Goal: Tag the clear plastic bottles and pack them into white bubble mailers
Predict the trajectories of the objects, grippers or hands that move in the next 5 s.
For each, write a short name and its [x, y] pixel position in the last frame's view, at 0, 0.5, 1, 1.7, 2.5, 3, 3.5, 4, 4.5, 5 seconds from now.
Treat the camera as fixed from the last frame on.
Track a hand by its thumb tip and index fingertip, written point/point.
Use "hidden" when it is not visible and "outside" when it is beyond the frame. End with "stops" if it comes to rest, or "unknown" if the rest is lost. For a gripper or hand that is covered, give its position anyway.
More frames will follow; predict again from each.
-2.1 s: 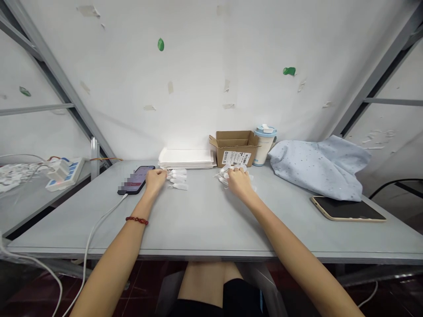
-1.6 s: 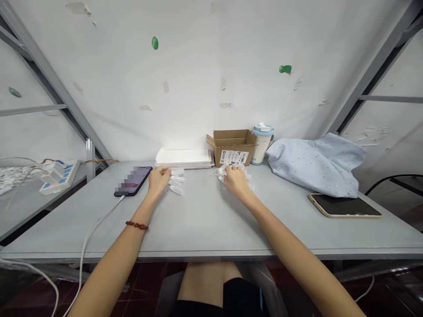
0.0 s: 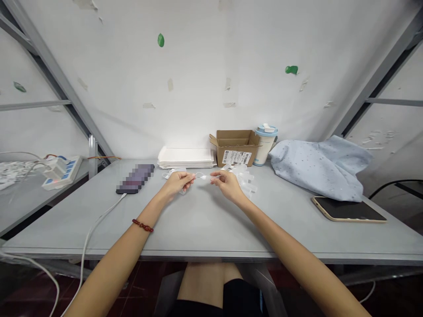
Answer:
small clear plastic bottle with white cap: [208, 178] [206, 178] [206, 179] [204, 181] [203, 180] [196, 174] [178, 171] [178, 171] hidden hidden
left hand: [198, 174]/[193, 183] [198, 174]/[192, 184] [199, 175]/[193, 184] [202, 178]/[195, 185] [202, 178]/[196, 185] [193, 170]/[189, 178] [169, 167]/[169, 171] [168, 168]/[169, 168] [181, 168]/[181, 171] [196, 174]/[196, 179]
right hand: [212, 179]/[210, 176] [211, 179]/[208, 176] [210, 180]/[207, 178] [210, 182]/[205, 180] [210, 182]/[204, 180] [211, 177]/[207, 176] [226, 182]/[222, 177] [227, 183]/[223, 178] [219, 182]/[217, 180] [209, 180]/[207, 180]

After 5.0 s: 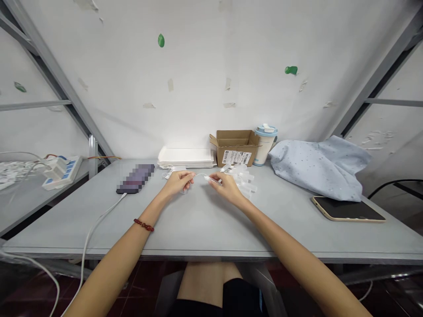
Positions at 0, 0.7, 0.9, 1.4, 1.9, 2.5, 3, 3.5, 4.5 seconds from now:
small clear plastic bottle with white cap: [210, 179] [205, 181] [204, 182] [204, 183] [204, 185] [204, 187] [203, 184] [178, 174] [179, 173]
left hand: [197, 174]/[196, 179] [200, 175]/[196, 182] [200, 176]/[196, 183] [200, 177]/[195, 184] [203, 180]/[198, 187] [204, 182]/[198, 189] [200, 181]/[196, 188] [173, 170]/[172, 174] [167, 172]/[169, 176]
right hand: [209, 180]/[208, 180] [206, 186]/[204, 182] [206, 186]/[204, 183] [206, 187]/[204, 185] [207, 188]/[205, 189] [207, 189]/[205, 191] [205, 188]/[203, 187] [215, 181]/[211, 178] [213, 182]/[214, 178]

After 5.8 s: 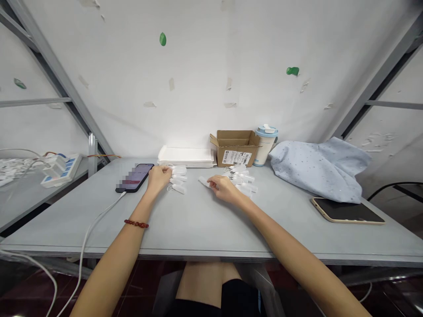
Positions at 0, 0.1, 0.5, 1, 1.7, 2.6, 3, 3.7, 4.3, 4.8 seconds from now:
small clear plastic bottle with white cap: [204, 181] [205, 183] [198, 189] [196, 192] [205, 184] [205, 183] [207, 179] stops
left hand: [171, 169]/[172, 172] [173, 168]/[175, 170] [181, 170]/[183, 172] [182, 169]/[183, 172] [205, 186]/[205, 180] [205, 178]/[204, 180] [197, 171]/[196, 172] [198, 173]/[197, 176] stops
right hand: [215, 187]/[206, 184] [214, 187]/[204, 183] [214, 189]/[198, 187] [201, 196]/[199, 192] [206, 189]/[201, 183] [204, 190]/[203, 187] [206, 182]/[204, 180] [209, 177]/[206, 175] [207, 179]/[204, 178] [206, 179]/[203, 179]

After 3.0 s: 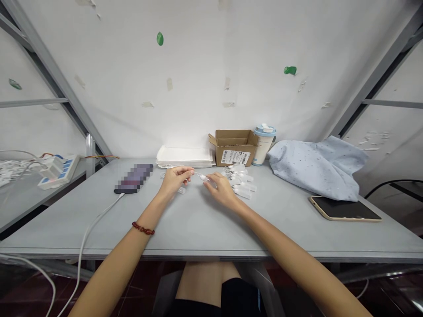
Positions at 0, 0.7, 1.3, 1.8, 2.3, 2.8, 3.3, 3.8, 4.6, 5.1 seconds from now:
small clear plastic bottle with white cap: [206, 179] [207, 175] [206, 177] [205, 177] [205, 179] [204, 180] [204, 181] [177, 176] stops
left hand: [196, 171]/[195, 172] [197, 173]/[196, 176] [199, 174]/[196, 179] [198, 173]/[196, 178] [200, 175]/[197, 181] [203, 179]/[199, 184] [203, 178]/[199, 185] [177, 170]/[174, 174] [168, 175]/[167, 179] [171, 169]/[172, 175]
right hand: [205, 182]/[202, 180] [208, 177]/[205, 175] [206, 179]/[203, 178] [205, 178]/[202, 178] [205, 181]/[203, 184] [207, 184]/[204, 186] [206, 184]/[204, 186] [212, 180]/[208, 177] [218, 188]/[210, 185] [217, 192]/[213, 191]

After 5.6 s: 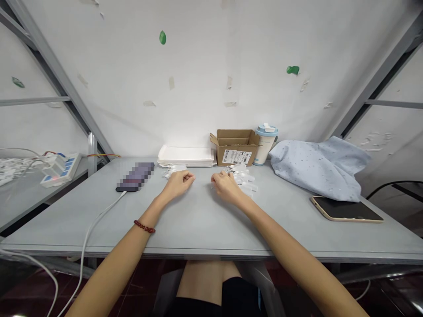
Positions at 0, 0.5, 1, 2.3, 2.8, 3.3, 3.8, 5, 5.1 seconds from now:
small clear plastic bottle with white cap: [213, 182] [209, 182] [206, 183] [206, 177] [205, 179] stops
left hand: [195, 177]/[194, 180] [208, 182]/[205, 187] [200, 174]/[197, 175] [202, 180]/[201, 181] [202, 180]/[201, 183] [202, 181]/[201, 184] [202, 183]/[201, 186] [205, 182]/[202, 188] [204, 179]/[202, 186]
right hand: [218, 183]/[212, 184] [214, 182]/[208, 181] [207, 184]/[208, 183] [209, 178]/[208, 177] [208, 181]/[207, 179] stops

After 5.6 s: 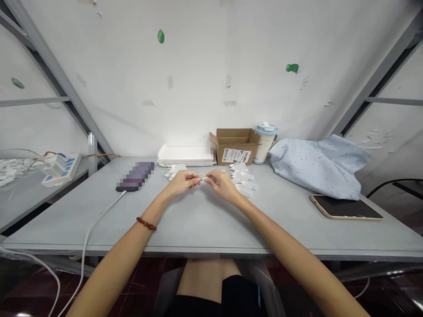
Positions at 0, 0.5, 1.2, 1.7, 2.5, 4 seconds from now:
left hand: [203, 179]/[200, 184] [201, 177]/[198, 183] [204, 185]/[201, 190] [204, 182]/[201, 186] [204, 180]/[201, 185] [186, 169]/[188, 167]
right hand: [205, 178]/[204, 181] [208, 179]/[208, 180] [207, 184]/[206, 184] [207, 180]/[206, 181] [206, 182]/[206, 180] [225, 182]/[216, 178]

